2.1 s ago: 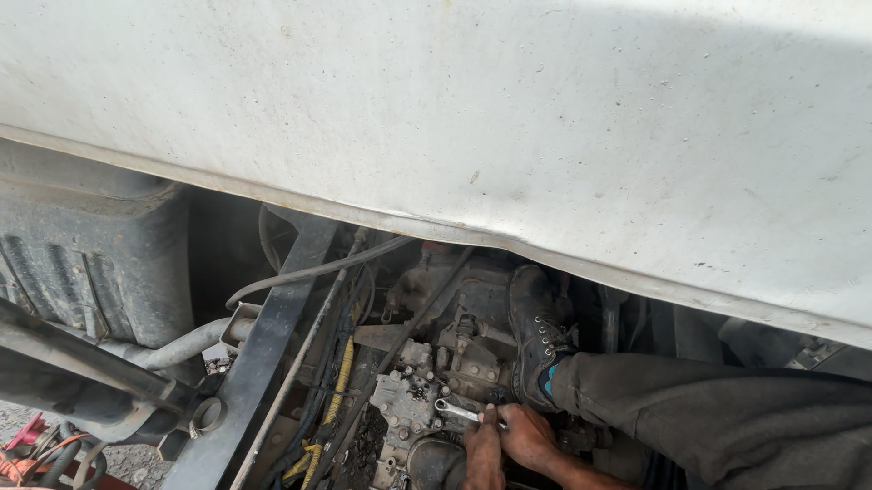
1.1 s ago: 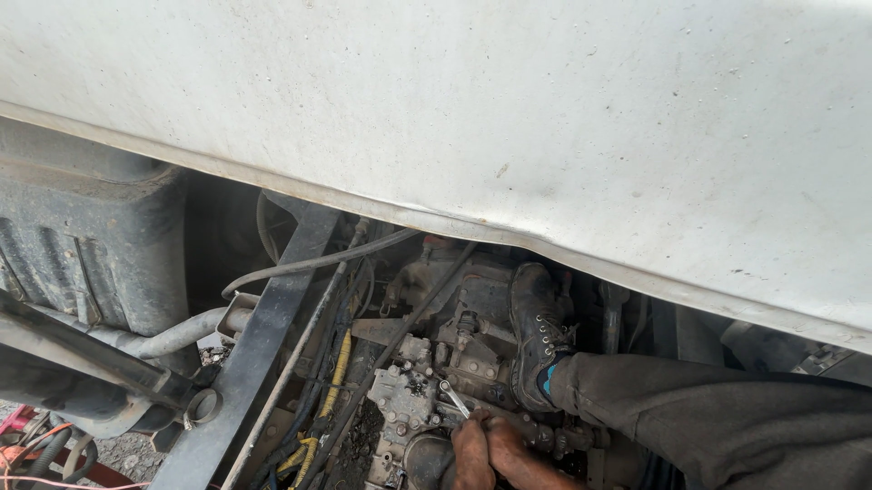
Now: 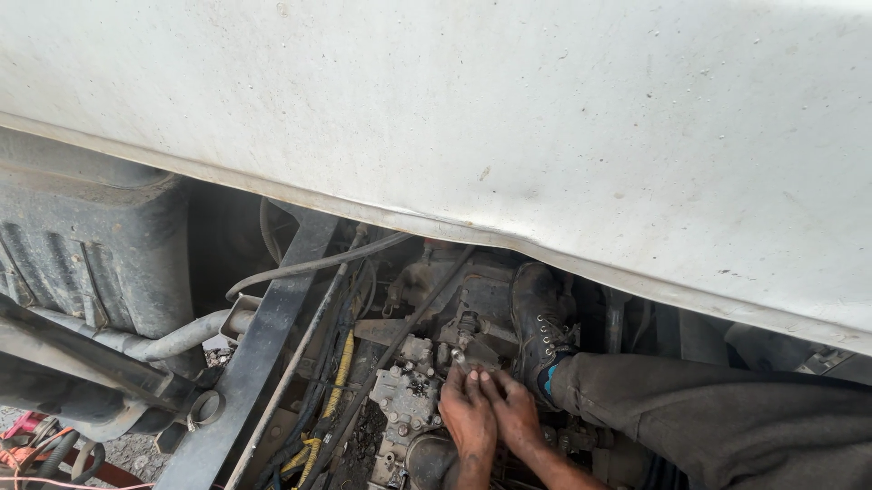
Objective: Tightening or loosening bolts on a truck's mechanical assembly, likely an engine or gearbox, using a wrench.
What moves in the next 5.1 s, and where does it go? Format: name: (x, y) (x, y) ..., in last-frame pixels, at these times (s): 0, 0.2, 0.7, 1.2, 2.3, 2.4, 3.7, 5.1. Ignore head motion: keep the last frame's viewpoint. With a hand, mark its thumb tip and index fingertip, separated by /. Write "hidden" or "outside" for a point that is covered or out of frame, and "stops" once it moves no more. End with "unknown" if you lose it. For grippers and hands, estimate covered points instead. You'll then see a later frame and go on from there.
silver double-ended ring wrench: (488, 393) (496, 383) (475, 403) (476, 403) (461, 399) (457, 396) (489, 400) (494, 373)
left hand: (469, 375)/(470, 367) (485, 387)/(490, 380) (467, 415)/(459, 407) (473, 412)/(463, 403) (457, 394)/(462, 399) (451, 390)/(458, 394) (430, 383)/(447, 380) (464, 376)/(453, 357)
right hand: (484, 377)/(483, 383) (492, 369)/(483, 381) (479, 404)/(477, 419) (478, 403)/(473, 415) (467, 400)/(464, 417) (468, 396)/(468, 410) (490, 381)/(484, 384) (484, 377)/(488, 371)

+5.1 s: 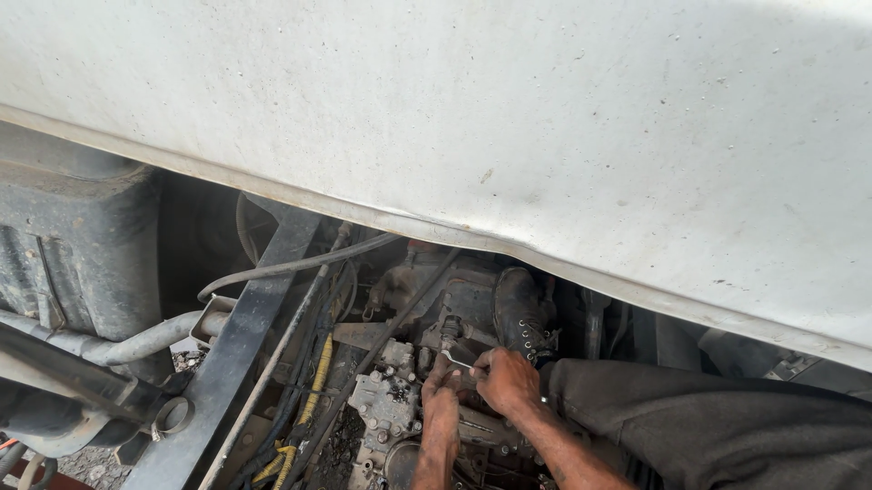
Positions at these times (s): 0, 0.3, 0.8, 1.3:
silver double-ended ring wrench: (485, 373) (469, 379) (455, 392) (446, 386)
left hand: (455, 375)/(444, 357) (457, 376)/(442, 355) (432, 372)/(424, 363) (394, 361)/(398, 356)
right hand: (475, 377)/(478, 371) (466, 387)/(469, 389) (453, 396)/(458, 401) (450, 389)/(448, 396)

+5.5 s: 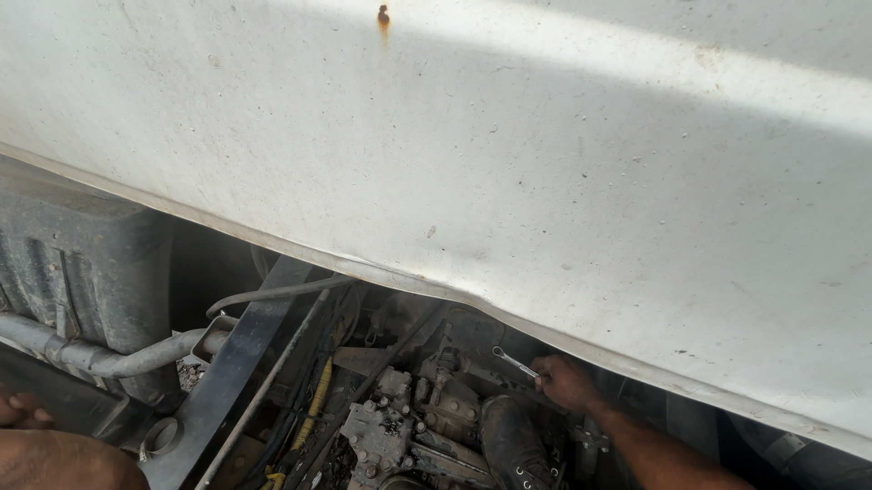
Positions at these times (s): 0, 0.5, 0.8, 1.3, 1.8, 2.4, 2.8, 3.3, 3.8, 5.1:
right hand: (541, 381)/(531, 377) (535, 369)/(539, 362) (535, 370)/(539, 350) (590, 327)/(554, 310) (570, 347)/(546, 328) (527, 357)/(533, 331) (532, 351)/(538, 321) (577, 377)/(580, 345) (556, 342)/(553, 313) (549, 336)/(525, 315)

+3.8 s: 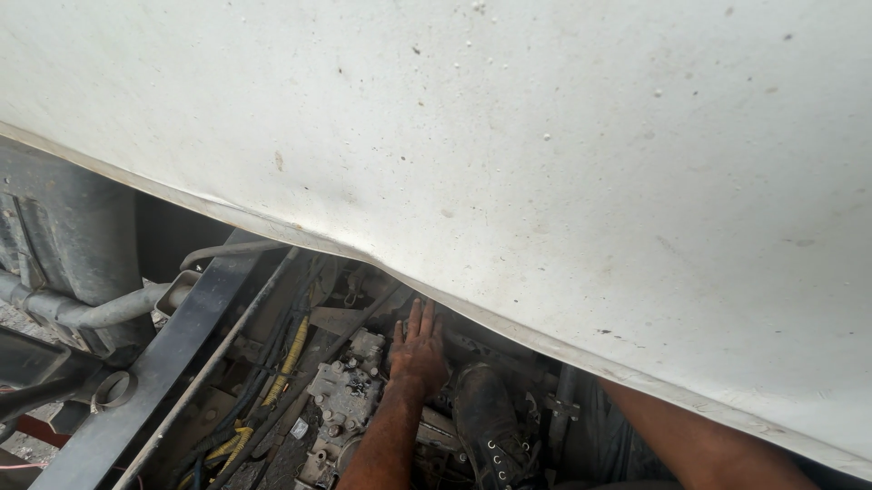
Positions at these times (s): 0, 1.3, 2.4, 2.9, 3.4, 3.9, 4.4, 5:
silver double-ended ring wrench: hidden hidden hidden hidden (494, 332) (514, 332) (531, 337) (505, 346)
left hand: (432, 357)/(435, 312) (435, 360)/(434, 310) (425, 344)/(426, 335) (427, 330)/(426, 332) (427, 334)/(440, 323) (436, 335)/(454, 323) (437, 330)/(457, 317) (441, 327)/(450, 324)
right hand: (551, 310)/(549, 279) (544, 304)/(520, 281) (562, 367)/(554, 342) (515, 328)/(514, 309) (494, 333)/(501, 335) (515, 335)/(518, 335) (534, 350)/(533, 336) (517, 362)/(503, 341)

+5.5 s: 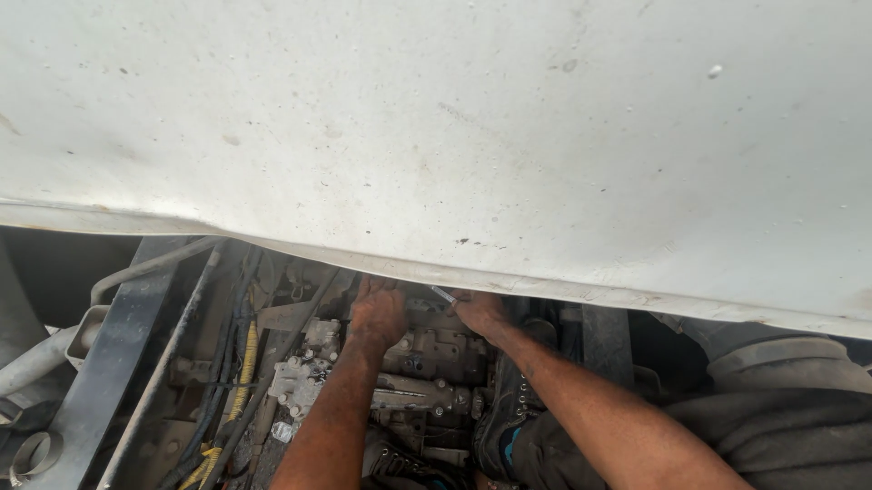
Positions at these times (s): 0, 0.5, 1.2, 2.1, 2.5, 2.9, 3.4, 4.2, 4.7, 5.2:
silver double-ended ring wrench: (451, 298) hidden hidden hidden hidden (469, 317) hidden hidden (482, 305) (438, 291)
left hand: (398, 305)/(399, 293) (431, 293)/(424, 273) (423, 279)/(421, 260) (427, 295)/(424, 277) (421, 324)/(411, 316) (424, 320)/(418, 297) (426, 323)/(417, 295) (429, 321)/(419, 298) (426, 318)/(421, 284) (395, 305)/(401, 285)
right hand: (454, 311)/(450, 306) (494, 287)/(466, 272) (511, 307)/(506, 278) (490, 307)/(504, 288) (480, 304)/(491, 293) (474, 322)/(477, 319) (500, 290)/(503, 263) (536, 256)/(501, 245) (489, 299)/(497, 291) (454, 282)/(449, 285)

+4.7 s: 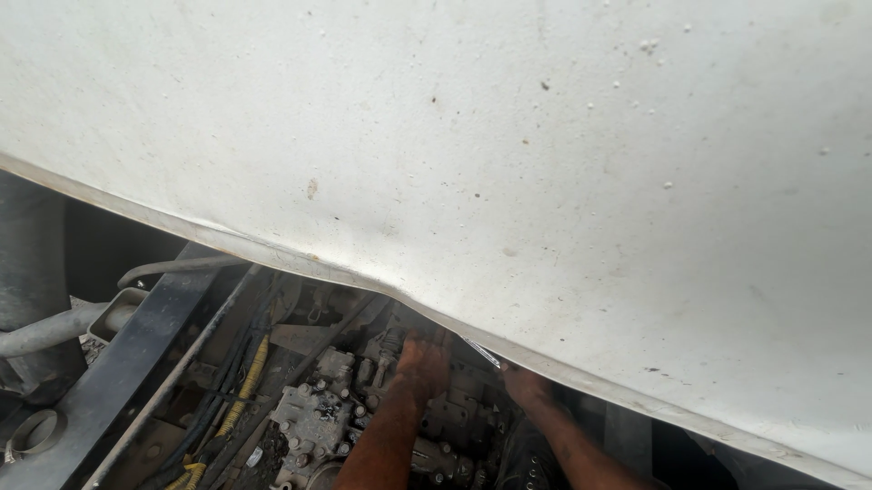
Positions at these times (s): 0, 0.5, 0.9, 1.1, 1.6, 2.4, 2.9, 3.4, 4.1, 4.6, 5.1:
silver double-ended ring wrench: (495, 361) (464, 340) (420, 331) (420, 334) (416, 332) (415, 333) (413, 337) (420, 337) (394, 338) hidden hidden
left hand: (444, 363)/(446, 327) (420, 344)/(429, 325) (410, 346)/(396, 325) (408, 347)/(398, 333) (404, 346)/(399, 336) (403, 347)/(398, 338) (404, 350)/(400, 338) (407, 347)/(398, 339) (398, 347)/(384, 349) (402, 344)/(387, 339) (402, 346)/(389, 334)
right hand: (504, 357)/(512, 351) (482, 335)/(475, 336) (464, 328)/(463, 332) (455, 323)/(452, 330) (456, 321)/(457, 329) (457, 319)/(453, 326) (452, 318)/(451, 322) (459, 308)/(460, 310) (501, 358)/(495, 358) (541, 397)/(529, 395) (553, 408)/(535, 403)

